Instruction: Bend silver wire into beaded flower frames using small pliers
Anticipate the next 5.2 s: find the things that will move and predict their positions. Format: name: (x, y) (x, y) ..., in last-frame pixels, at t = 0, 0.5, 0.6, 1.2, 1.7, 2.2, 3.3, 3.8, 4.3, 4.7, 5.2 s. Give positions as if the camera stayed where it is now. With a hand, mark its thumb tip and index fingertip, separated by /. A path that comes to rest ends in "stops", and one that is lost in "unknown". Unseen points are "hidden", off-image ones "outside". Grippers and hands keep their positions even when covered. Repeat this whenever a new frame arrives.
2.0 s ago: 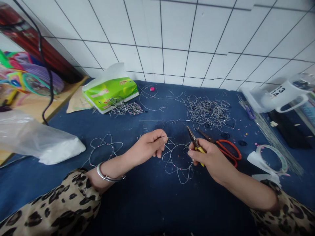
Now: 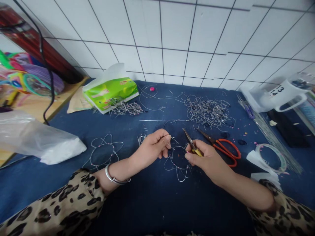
beaded silver wire flower frame: (179, 159) (180, 158) (180, 158) (180, 156) (180, 156) (180, 157) (177, 154) (177, 153) (175, 157) (180, 155) (184, 152)
short bent silver wire piece: (173, 140) (171, 137) (170, 136) (170, 137) (167, 129) (175, 141) (177, 131) (177, 130) (179, 136) (178, 140) (178, 140)
left hand: (171, 136)/(170, 144) (168, 134)/(168, 141) (167, 134)/(167, 141) (166, 136)/(166, 140) (163, 132)/(161, 136) (170, 140)/(170, 142) (172, 126)/(173, 134) (174, 125)/(174, 132) (177, 130)/(176, 137) stops
right hand: (187, 154)/(188, 153) (188, 153)/(187, 150) (189, 153)/(187, 149) (189, 153)/(187, 150) (189, 153)/(187, 150) (189, 153)/(187, 149) (189, 158)/(186, 153) (189, 154)/(187, 152) (195, 155)/(190, 150) stops

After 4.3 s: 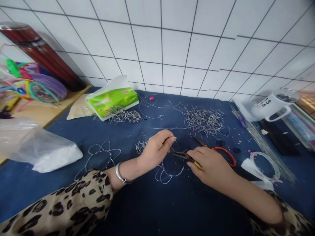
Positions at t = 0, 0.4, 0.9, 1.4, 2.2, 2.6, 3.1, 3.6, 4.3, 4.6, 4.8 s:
yellow-handled small pliers: (188, 158) (188, 158) (189, 157) (191, 156) (190, 159) (193, 156) (193, 154) (193, 155) (192, 153) stops
beaded silver wire flower frame: (172, 165) (177, 163) (181, 159) (182, 160) (183, 166) (184, 162) (184, 161) (183, 161) (177, 163) stops
short bent silver wire piece: (176, 143) (175, 147) (175, 147) (176, 148) (179, 152) hidden hidden hidden hidden hidden hidden
left hand: (174, 138)/(173, 144) (176, 140)/(176, 145) (176, 139)/(176, 144) (177, 142)/(177, 146) (180, 147)/(179, 152) (179, 146)/(180, 138) (180, 154)/(180, 152) (177, 153)/(181, 154) (179, 150)/(179, 151) stops
right hand: (191, 163)/(187, 157) (191, 162)/(189, 159) (193, 162)/(190, 159) (194, 161)/(191, 157) (192, 163)/(192, 161) (194, 159)/(193, 157) (194, 158)/(192, 155) (195, 159)/(194, 156) (194, 158)/(192, 154) (193, 158)/(190, 153) (194, 156)/(191, 151)

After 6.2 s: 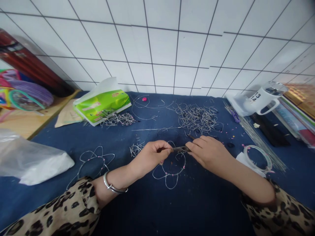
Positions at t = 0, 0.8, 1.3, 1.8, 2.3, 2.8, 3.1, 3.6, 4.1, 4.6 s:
right hand: (193, 151)/(188, 147) (189, 157)/(186, 154) (189, 157)/(185, 152) (190, 156)/(187, 151) (190, 157)/(187, 155) (190, 156)/(186, 150) (193, 155)/(188, 149) (195, 153)/(188, 148) (194, 152)/(186, 147) (192, 153)/(186, 147)

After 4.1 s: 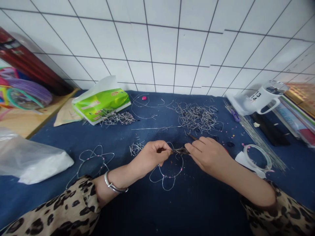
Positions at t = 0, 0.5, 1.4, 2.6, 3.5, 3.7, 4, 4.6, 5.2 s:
beaded silver wire flower frame: (170, 166) (170, 165) (170, 164) (169, 164) (170, 162) (170, 162) (170, 163) (171, 161) (169, 159)
left hand: (171, 152)/(171, 155) (171, 151)/(171, 154) (171, 150)/(170, 154) (169, 152)/(169, 155) (172, 148)/(172, 152) (171, 149)/(171, 152) (172, 151)/(172, 154) (172, 148)/(173, 151) (172, 146)/(171, 148)
right hand: (194, 152)/(186, 146) (192, 152)/(186, 147) (191, 152)/(187, 145) (193, 153)/(186, 148) (187, 154)/(185, 149) stops

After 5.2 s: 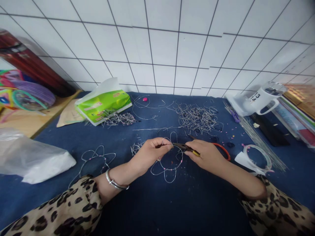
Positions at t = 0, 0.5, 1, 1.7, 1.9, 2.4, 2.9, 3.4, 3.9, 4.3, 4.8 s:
beaded silver wire flower frame: (170, 159) (169, 160) (169, 161) (168, 162) (168, 161) (168, 160) (169, 161) (169, 160) (169, 159) (166, 153) (165, 147)
left hand: (172, 146)/(172, 148) (172, 148)/(172, 151) (171, 148)/(172, 152) (171, 149)/(172, 153) (171, 149)/(171, 153) (171, 148)/(171, 152) (172, 150)/(172, 153) (172, 147)/(173, 152) (171, 146)/(172, 150) (167, 142)/(167, 144) (164, 136)/(165, 139)

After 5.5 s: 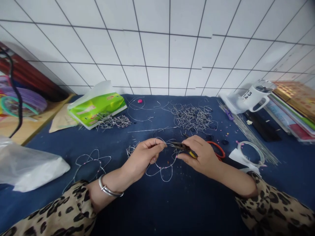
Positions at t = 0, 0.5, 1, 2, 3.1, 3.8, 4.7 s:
beaded silver wire flower frame: (165, 157) (165, 157) (166, 162) (163, 156) (162, 152) (163, 151) (160, 166)
left hand: (165, 144)/(165, 146) (165, 144)/(165, 146) (167, 147)/(168, 150) (162, 142)/(164, 145) (161, 139)/(162, 142) (161, 140)/(163, 135) (165, 146)/(164, 149)
right hand: (179, 157)/(181, 146) (179, 157)/(181, 145) (183, 149)/(184, 141) (186, 149)/(183, 146) (187, 149)/(184, 148) (187, 148)/(184, 148) (182, 158)/(180, 154)

